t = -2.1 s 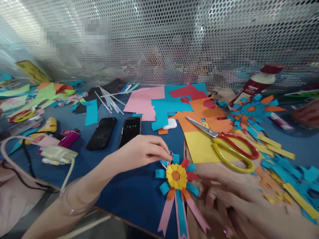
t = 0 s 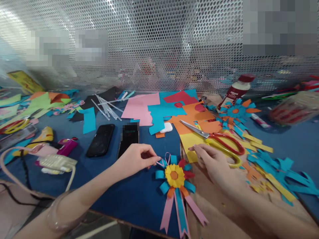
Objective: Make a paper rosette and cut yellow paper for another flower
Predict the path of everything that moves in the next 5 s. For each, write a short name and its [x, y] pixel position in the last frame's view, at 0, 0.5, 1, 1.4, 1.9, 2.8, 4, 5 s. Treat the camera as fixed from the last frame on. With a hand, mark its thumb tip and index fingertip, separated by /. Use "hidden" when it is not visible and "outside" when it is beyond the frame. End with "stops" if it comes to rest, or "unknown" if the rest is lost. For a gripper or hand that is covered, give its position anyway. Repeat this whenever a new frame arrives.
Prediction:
thin pink paper loop: [161, 162] [162, 164] [163, 164] [163, 165] [161, 165] [157, 168] hidden [160, 157]
curled pink paper heart: hidden [143, 146] [143, 146] [143, 146] [143, 146] [142, 148] [132, 163] [146, 161]
left hand: [161, 159]/[156, 162] [161, 160]/[156, 164] [162, 160]/[157, 164] [162, 161]/[157, 166] [161, 161]/[155, 166] [141, 145]/[146, 142] [135, 160]/[138, 159] [145, 155]/[149, 154]
right hand: [194, 145]/[201, 157] [194, 145]/[192, 153] [195, 145]/[191, 151] [187, 148]/[184, 152] [168, 155]/[169, 156] [169, 148]/[166, 151] [151, 168]/[154, 170] [166, 153]/[168, 157]

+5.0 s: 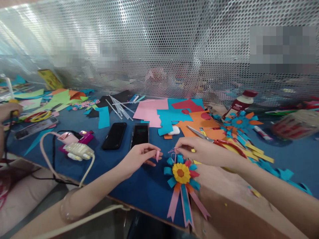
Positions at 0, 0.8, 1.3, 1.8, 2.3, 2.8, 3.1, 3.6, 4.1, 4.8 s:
thin pink paper loop: [172, 153] [175, 160] [174, 162] [174, 158] [174, 158] [175, 159] [175, 159] [176, 158] [176, 159] [173, 156]
curled pink paper heart: [158, 155] [167, 167] [169, 174] [170, 176] [170, 175] [172, 177] stops
left hand: [158, 150]/[160, 151] [164, 164]/[170, 165] [167, 172]/[171, 172] [167, 174]/[172, 175] [170, 173]/[172, 174] [170, 176]/[172, 178] [169, 174]/[171, 177] [171, 176]/[173, 177] [171, 177]/[173, 173] [175, 164]/[173, 151]
right hand: [178, 150]/[178, 154] [175, 157]/[188, 161] [175, 159]/[188, 159] [177, 158]/[190, 160] [177, 159]/[190, 161] [177, 159]/[189, 162] [177, 159]/[189, 162] [178, 158]/[190, 162] [178, 159]/[190, 162] [175, 161]/[181, 165]

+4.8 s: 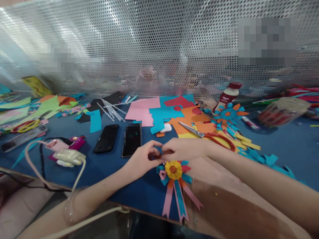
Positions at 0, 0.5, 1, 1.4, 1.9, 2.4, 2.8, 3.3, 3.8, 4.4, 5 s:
thin pink paper loop: [162, 153] [161, 151] [163, 157] [162, 159] stops
left hand: [165, 160]/[163, 148] [161, 152]/[160, 146] [160, 155]/[159, 154] [161, 158]/[160, 159] [159, 159]/[159, 161] [160, 160]/[159, 163] [160, 159]/[159, 162] [159, 157]/[159, 161] [160, 159]/[159, 162] [158, 158]/[157, 161] [165, 174]/[154, 181]
right hand: [164, 158]/[170, 160] [165, 148]/[165, 150] [167, 153]/[168, 156] [165, 156]/[167, 158] [168, 146]/[168, 148] [166, 153]/[166, 153] stops

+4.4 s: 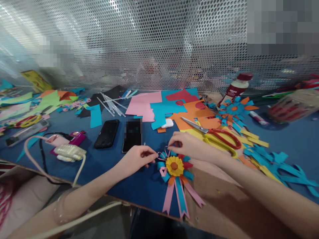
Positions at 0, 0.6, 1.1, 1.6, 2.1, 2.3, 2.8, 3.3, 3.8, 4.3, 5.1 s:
left hand: [158, 154]/[158, 157] [166, 171]/[155, 177] [165, 164]/[157, 171] [164, 161]/[155, 170] [157, 142]/[149, 155] [160, 133]/[154, 144] [162, 129]/[157, 139] [166, 139]/[163, 143] [167, 140]/[165, 144] [166, 138]/[165, 142] [171, 147]/[167, 148]
right hand: [169, 147]/[170, 148] [169, 148]/[170, 149] [169, 148]/[171, 149] [169, 146]/[171, 149] [172, 136]/[175, 141] [183, 132]/[180, 135] [198, 139]/[193, 143] [198, 140]/[193, 145] stops

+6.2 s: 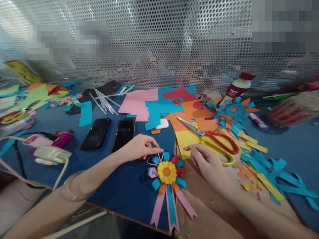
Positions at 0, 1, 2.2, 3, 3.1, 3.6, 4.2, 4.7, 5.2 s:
thin pink paper loop: [152, 161] [152, 161] [152, 161] [159, 167] [159, 167] [159, 166] [161, 166] [161, 166] [160, 160]
left hand: [162, 151]/[157, 152] [156, 136]/[156, 144] [156, 137]/[155, 143] [160, 181]/[166, 182] [159, 180]/[165, 182] [159, 179]/[158, 183] [160, 176]/[159, 181] [160, 176]/[158, 181] [158, 156]/[161, 158]
right hand: [191, 147]/[187, 152] [192, 148]/[187, 152] [195, 150]/[190, 156] [189, 183]/[179, 180] [189, 180]/[178, 177] [188, 176]/[180, 176] stops

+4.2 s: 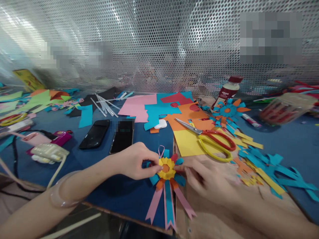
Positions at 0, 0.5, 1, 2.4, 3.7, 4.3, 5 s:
thin pink paper loop: [159, 162] [160, 162] [159, 156] [163, 158] [163, 154] stops
left hand: [159, 168]/[158, 174] [159, 168]/[157, 175] [157, 149]/[160, 151] [165, 165]/[165, 161] [166, 149]/[169, 148] [166, 149]/[169, 149] [163, 147]/[168, 148]
right hand: [188, 169]/[180, 171] [187, 170]/[179, 170] [187, 170]/[180, 171] [186, 168]/[174, 165] stops

